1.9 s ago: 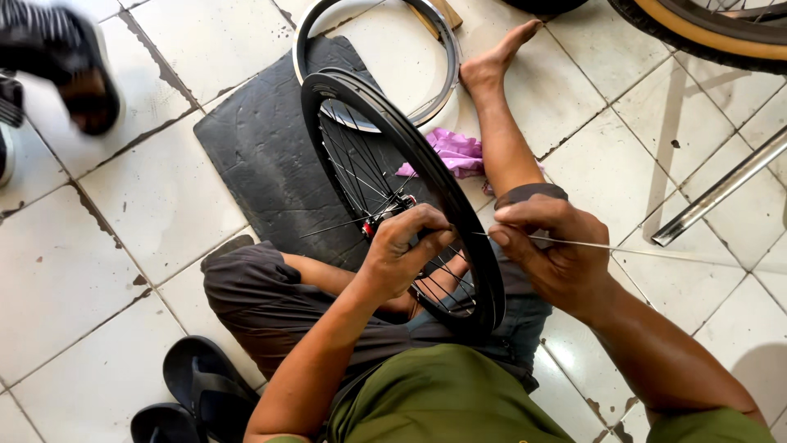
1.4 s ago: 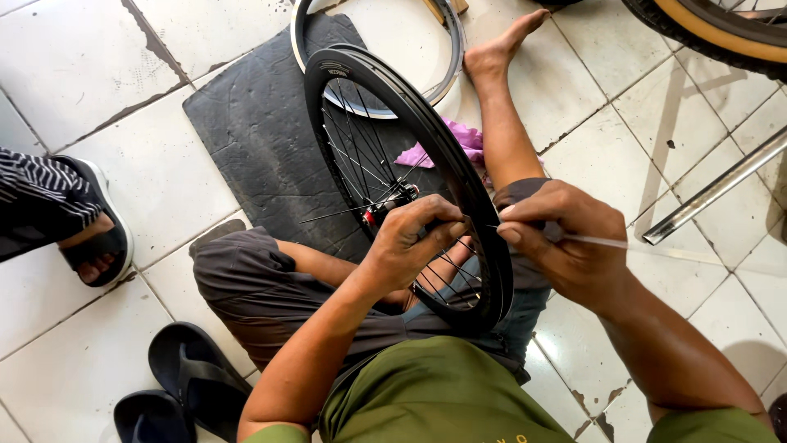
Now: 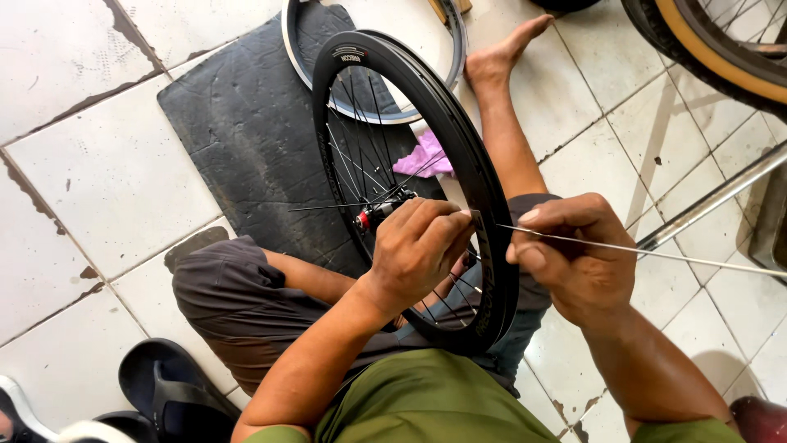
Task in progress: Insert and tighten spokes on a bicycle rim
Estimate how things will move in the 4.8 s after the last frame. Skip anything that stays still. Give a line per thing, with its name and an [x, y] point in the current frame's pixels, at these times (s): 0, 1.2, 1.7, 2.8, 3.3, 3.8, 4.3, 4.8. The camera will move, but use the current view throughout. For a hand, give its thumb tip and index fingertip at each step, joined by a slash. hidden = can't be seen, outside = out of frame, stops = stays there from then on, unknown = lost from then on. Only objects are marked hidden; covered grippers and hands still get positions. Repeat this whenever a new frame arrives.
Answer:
black spoked bicycle wheel with red hub: [408, 199] [402, 211] [413, 210] [446, 171] [428, 160] [431, 172] [423, 183] [410, 194]
long bent silver spoke tool: [646, 252] [473, 359] [500, 357] hidden [644, 186] [675, 277] [668, 329] [622, 358]
left hand: [473, 223]/[468, 220] [451, 225]/[459, 213] [450, 218]/[448, 211] [464, 204]/[459, 197] [458, 227]/[453, 216] [459, 220]/[458, 215] [461, 223]/[466, 212] [447, 233]/[450, 224]
right hand: [519, 244]/[526, 217] [487, 271]/[465, 264] [462, 303]/[466, 288] [542, 187]/[523, 173] [597, 209]/[588, 184] [623, 262]/[621, 248] [543, 257]/[534, 240] [499, 254]/[492, 247]

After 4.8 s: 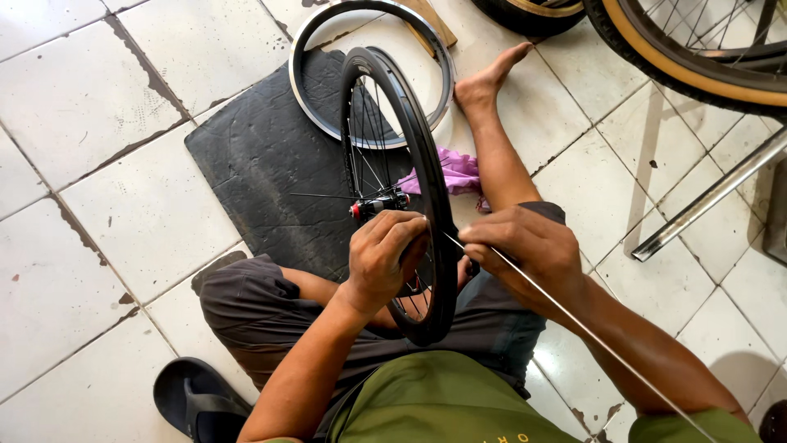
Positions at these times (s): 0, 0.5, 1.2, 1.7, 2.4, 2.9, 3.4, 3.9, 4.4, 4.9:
black spoked bicycle wheel with red hub: [393, 201] [397, 201] [425, 194] [424, 197] [397, 208] [400, 202] [406, 224] [404, 216] [376, 202] [365, 203]
long bent silver spoke tool: [573, 320] [629, 237] [531, 253] [543, 245] [561, 232] [606, 222] [601, 246] [672, 229] [633, 162] [624, 166]
left hand: [427, 231]/[430, 224] [448, 233]/[440, 234] [457, 225]/[451, 232] [439, 219]/[450, 209] [430, 250]/[433, 249] [441, 234]/[436, 236] [439, 261]/[438, 256] [439, 234]/[443, 244] [443, 211]/[443, 220] [440, 215]/[436, 221]
right hand: [466, 242]/[460, 237] [551, 229]/[521, 241] [528, 209]/[513, 191] [523, 216]/[509, 206] [531, 230]/[523, 227] [546, 245]/[546, 235] [542, 257]/[532, 245] [565, 219]/[563, 235] [559, 177]/[501, 152] [555, 179]/[489, 170]

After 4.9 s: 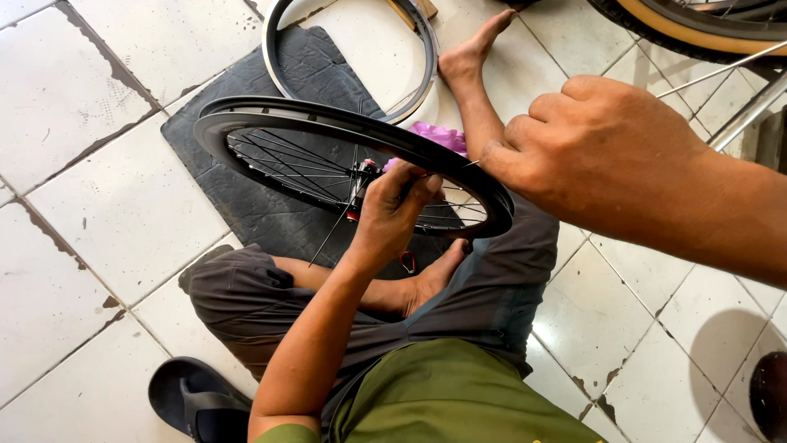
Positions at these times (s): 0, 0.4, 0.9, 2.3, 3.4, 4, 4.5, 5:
black spoked bicycle wheel with red hub: [357, 172] [357, 171] [356, 172] [357, 175] [365, 190] [359, 185] stops
long bent silver spoke tool: [633, 105] [642, 106] [639, 105] [622, 120] [493, 189] [498, 165] hidden hidden
left hand: [436, 179]/[433, 187] [437, 177]/[434, 185] [441, 182]/[434, 184] [431, 187]/[426, 182] [445, 152]/[437, 131] [458, 140]/[421, 167] [421, 114]/[411, 129] unknown
right hand: [559, 126]/[488, 123] [561, 119]/[475, 92] [548, 128]/[496, 110] [567, 125]/[560, 168] [450, 191]/[438, 183] [467, 169]/[466, 156] [429, 164]/[415, 158] [403, 197]/[398, 196]

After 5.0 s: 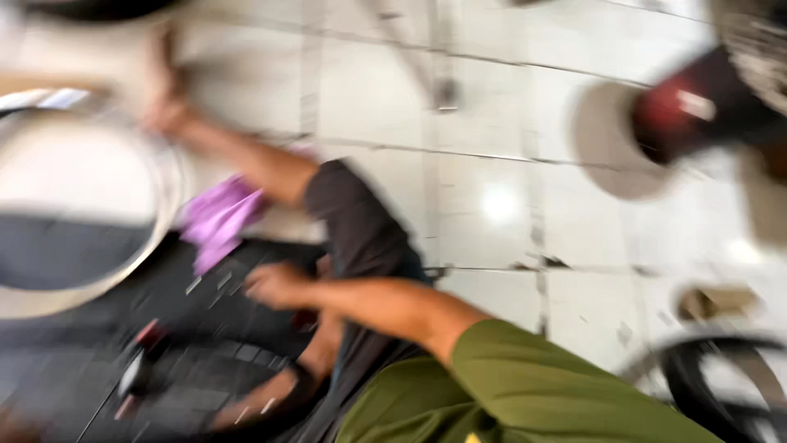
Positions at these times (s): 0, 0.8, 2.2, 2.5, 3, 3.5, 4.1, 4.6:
black spoked bicycle wheel with red hub: [141, 375] [141, 375] outside [82, 427] [68, 440] outside outside outside
long bent silver spoke tool: hidden hidden [176, 367] [176, 367] [176, 367] [176, 367] [176, 367] [210, 344]
right hand: [245, 294]/[245, 292] [25, 429]/[59, 423] outside [130, 396]/[118, 379] outside/[231, 420] outside outside/[217, 426] [255, 442]/[232, 406]

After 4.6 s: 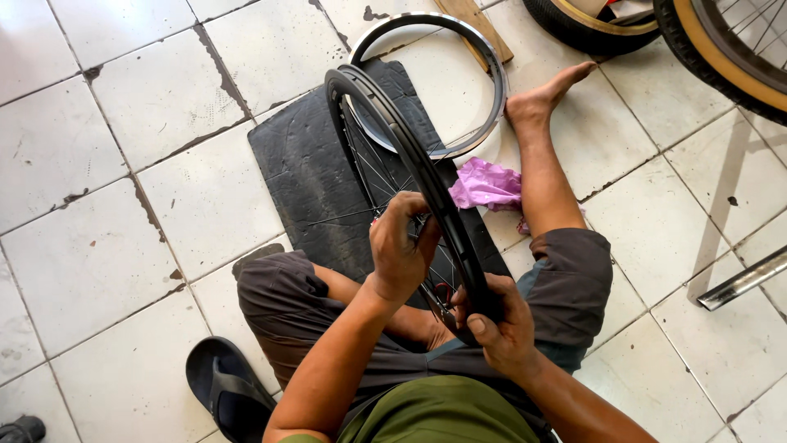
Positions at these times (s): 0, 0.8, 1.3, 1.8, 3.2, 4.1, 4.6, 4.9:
black spoked bicycle wheel with red hub: [408, 209] [423, 200] [424, 217] [414, 216] [423, 216] [426, 213] [419, 217] [433, 212]
long bent silver spoke tool: [462, 239] [460, 248] [460, 237] [482, 238] [558, 282] [559, 280] [529, 276] [547, 261]
left hand: [438, 213]/[432, 206] [448, 222]/[442, 225] [451, 232]/[445, 237] [450, 223]/[445, 222] [469, 234]/[471, 228] [474, 233]/[471, 227] [456, 242]/[451, 242] [460, 250]/[457, 250]
right hand: [473, 319]/[473, 285] [462, 233]/[462, 231] [455, 244]/[460, 245] [475, 237]/[478, 237] [498, 291]/[510, 271] [502, 283]/[512, 268] [524, 274]/[492, 264] [536, 258]/[528, 247]

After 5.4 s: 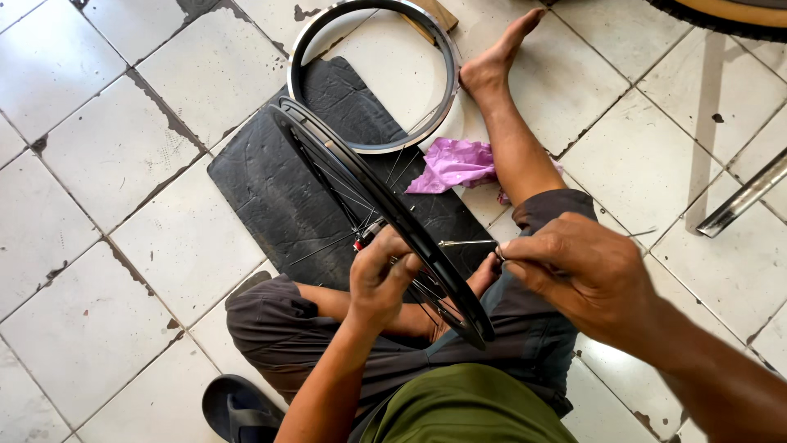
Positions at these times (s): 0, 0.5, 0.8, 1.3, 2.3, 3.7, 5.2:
black spoked bicycle wheel with red hub: [381, 226] [365, 220] [349, 230] [333, 236] [324, 242] [320, 247] [343, 235]
long bent silver spoke tool: [553, 244] [610, 210] [543, 186] [469, 186] [454, 177] [463, 226] [525, 175]
left hand: [417, 256]/[417, 259] [402, 222]/[406, 215] [388, 224]/[394, 218] [370, 232]/[377, 225] [360, 239]/[353, 239] [359, 241]/[355, 245] [364, 233]/[378, 242]
right hand: [509, 265]/[503, 252] [480, 228]/[471, 231] [421, 221]/[443, 258] [346, 219]/[377, 240] [345, 235]/[379, 265] [344, 260]/[377, 276] [417, 197]/[433, 205]

